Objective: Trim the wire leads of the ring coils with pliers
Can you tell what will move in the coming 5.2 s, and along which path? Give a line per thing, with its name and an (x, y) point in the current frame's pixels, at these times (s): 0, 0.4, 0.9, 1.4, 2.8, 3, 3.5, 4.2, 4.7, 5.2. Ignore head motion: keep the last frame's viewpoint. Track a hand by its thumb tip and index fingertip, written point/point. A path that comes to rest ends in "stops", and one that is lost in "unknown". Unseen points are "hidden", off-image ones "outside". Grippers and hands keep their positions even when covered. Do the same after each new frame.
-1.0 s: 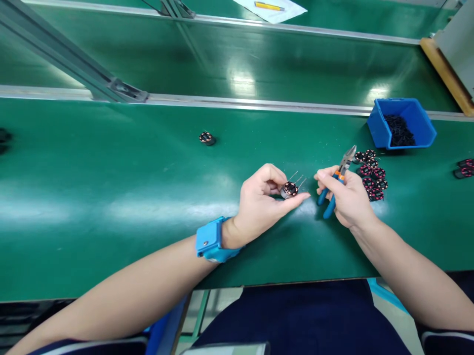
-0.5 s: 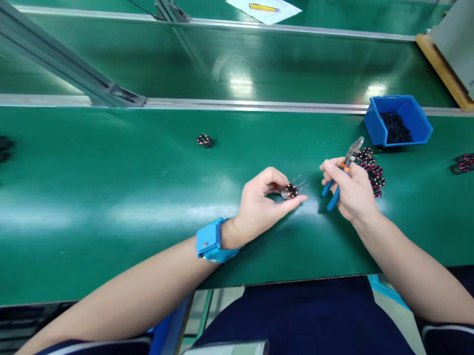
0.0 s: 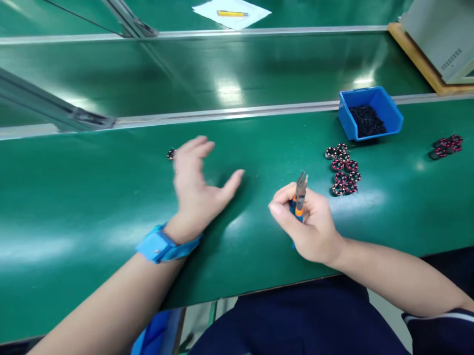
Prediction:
blue-handled cutting pliers: (299, 202) (315, 210) (308, 209) (306, 201) (297, 213) (293, 217) (288, 228) (292, 200) (294, 186) (303, 188)
black ring coil with copper windings: (208, 184) (177, 174) (177, 174) (177, 174) (251, 209) (226, 182) (184, 160) stops
black ring coil with copper windings: hidden hidden hidden hidden hidden hidden hidden (257, 203) (270, 220) (261, 211)
left hand: (243, 174)/(221, 145) (326, 168)/(333, 140) (210, 176)/(178, 164) (210, 199)/(184, 163) (265, 215)/(259, 201) (238, 187)/(229, 171) (320, 166)/(331, 131) (270, 208)/(261, 199) (282, 229)/(263, 220) (276, 218)/(255, 215)
right hand: (272, 207)/(274, 212) (288, 214)/(286, 219) (289, 213)/(288, 215) (287, 207)/(287, 206) (283, 226)/(289, 232) (280, 231)/(288, 236) (280, 248)/(285, 251) (269, 205)/(272, 204) (271, 189)/(283, 195) (276, 190)/(287, 196)

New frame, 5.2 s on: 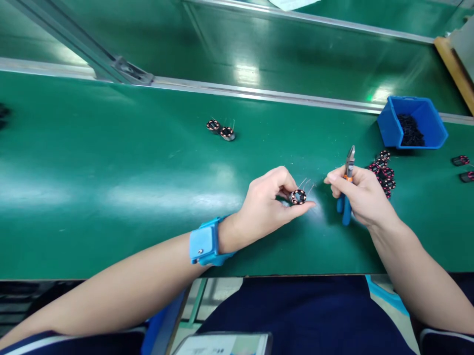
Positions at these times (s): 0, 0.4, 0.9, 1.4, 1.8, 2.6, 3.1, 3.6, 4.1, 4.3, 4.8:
blue-handled cutting pliers: (347, 182) (346, 184) (341, 186) (345, 187) (336, 191) (341, 189) (344, 187) (327, 181) (334, 181) (338, 180) (351, 180)
black ring coil with copper windings: (298, 197) (297, 192) (295, 188) (287, 176) (238, 133) stops
black ring coil with copper windings: hidden hidden hidden hidden hidden (383, 150) (298, 167) (306, 185) (311, 189) (311, 192) (309, 194)
left hand: (314, 206)/(295, 199) (314, 200)/(292, 195) (313, 196)/(293, 189) (297, 180)/(288, 157) (306, 164)/(309, 145) (371, 157)/(369, 148) (311, 177)/(298, 166) (314, 198)/(303, 184) (317, 205)/(304, 190) (318, 207)/(303, 192) (318, 210)/(308, 191)
right hand: (320, 179)/(325, 187) (323, 177)/(325, 183) (321, 181)/(322, 187) (326, 177)/(325, 186) (320, 192)/(318, 198) unknown

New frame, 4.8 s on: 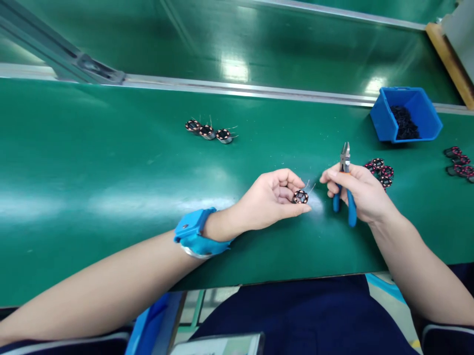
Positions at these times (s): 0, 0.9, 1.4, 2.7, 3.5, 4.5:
blue-handled cutting pliers: (345, 179) (325, 229) (324, 246) (333, 189) (335, 186) (335, 186)
black ring coil with copper windings: (300, 197) (237, 145) stops
black ring coil with copper windings: hidden hidden (361, 189) (311, 189) (312, 185) (312, 182)
left hand: (311, 213)/(301, 192) (268, 164)/(260, 133) (363, 199)/(356, 186) (314, 172)/(297, 184) (314, 159)/(293, 177) (315, 195)/(320, 152)
right hand: (324, 173)/(325, 183) (308, 246)/(322, 250) (314, 273)/(319, 263) (309, 190)/(311, 194) (310, 185)/(314, 190) (310, 183)/(313, 186)

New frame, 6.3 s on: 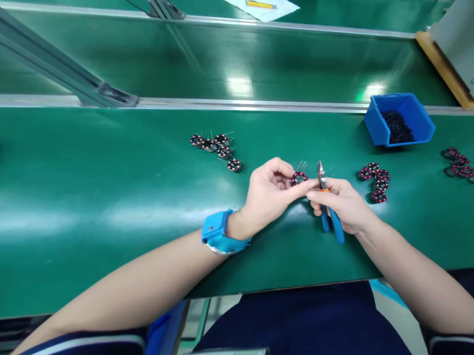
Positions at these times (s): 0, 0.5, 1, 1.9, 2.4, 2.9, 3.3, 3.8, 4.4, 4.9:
blue-handled cutting pliers: (326, 196) (323, 198) (321, 213) (346, 199) (337, 225) stops
black ring coil with red windings: (298, 179) (304, 190) (300, 209) (293, 189) (290, 211) (291, 216) (291, 217) (292, 217) (292, 221) (291, 223)
left hand: (315, 187)/(291, 181) (317, 205)/(311, 180) (309, 176)/(302, 184) (303, 204)/(303, 181) (295, 231)/(309, 212) (297, 237)/(309, 219) (298, 237)/(309, 218) (298, 237)/(309, 217) (298, 241)/(309, 221) (298, 243)/(308, 224)
right hand: (302, 197)/(303, 193) (301, 191)/(307, 200) (296, 211)/(309, 221) (330, 193)/(319, 196) (317, 230)/(320, 243) (313, 233)/(322, 247) (314, 232)/(322, 245) (317, 231)/(321, 243) (313, 233)/(326, 249) (314, 234)/(332, 250)

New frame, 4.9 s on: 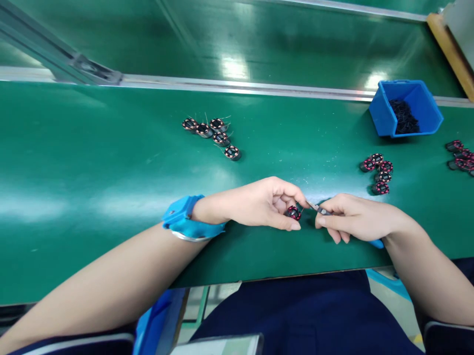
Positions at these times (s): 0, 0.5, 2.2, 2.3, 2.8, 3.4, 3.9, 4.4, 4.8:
blue-handled cutting pliers: (337, 218) (340, 215) (345, 200) (349, 193) (348, 201) (349, 224) (375, 185) (338, 189) (338, 190)
black ring coil with red windings: (293, 213) (294, 212) hidden (291, 191) (219, 138) (223, 137) stops
black ring coil with red windings: hidden hidden hidden hidden hidden (371, 166) (321, 157) (313, 186) (314, 191)
right hand: (315, 224)/(332, 240) (319, 219)/(323, 231) (324, 197)/(322, 208) (330, 187)/(323, 196) (334, 198)/(324, 203) (330, 225)/(325, 213) (349, 180)/(341, 176) (310, 194)/(316, 187) (309, 199)/(316, 194)

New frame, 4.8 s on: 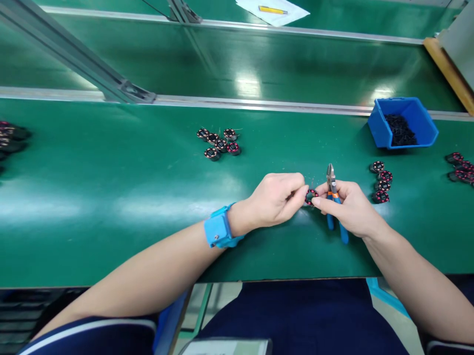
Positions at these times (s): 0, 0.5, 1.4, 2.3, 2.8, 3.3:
blue-handled cutting pliers: (334, 197) (334, 198) (336, 195) (333, 200) (335, 203) (333, 215)
black ring coil with red windings: (311, 197) (311, 202) (314, 191) (305, 187) (272, 177) (237, 170)
left hand: (305, 188)/(292, 201) (314, 189)/(304, 198) (296, 170)/(288, 181) (313, 195)/(313, 183) (276, 187)/(274, 161) (246, 177)/(221, 148)
right hand: (306, 204)/(314, 201) (307, 206)/(315, 204) (314, 191)/(318, 194) (316, 190)/(311, 201) (312, 197)/(311, 206) (309, 213)/(308, 221)

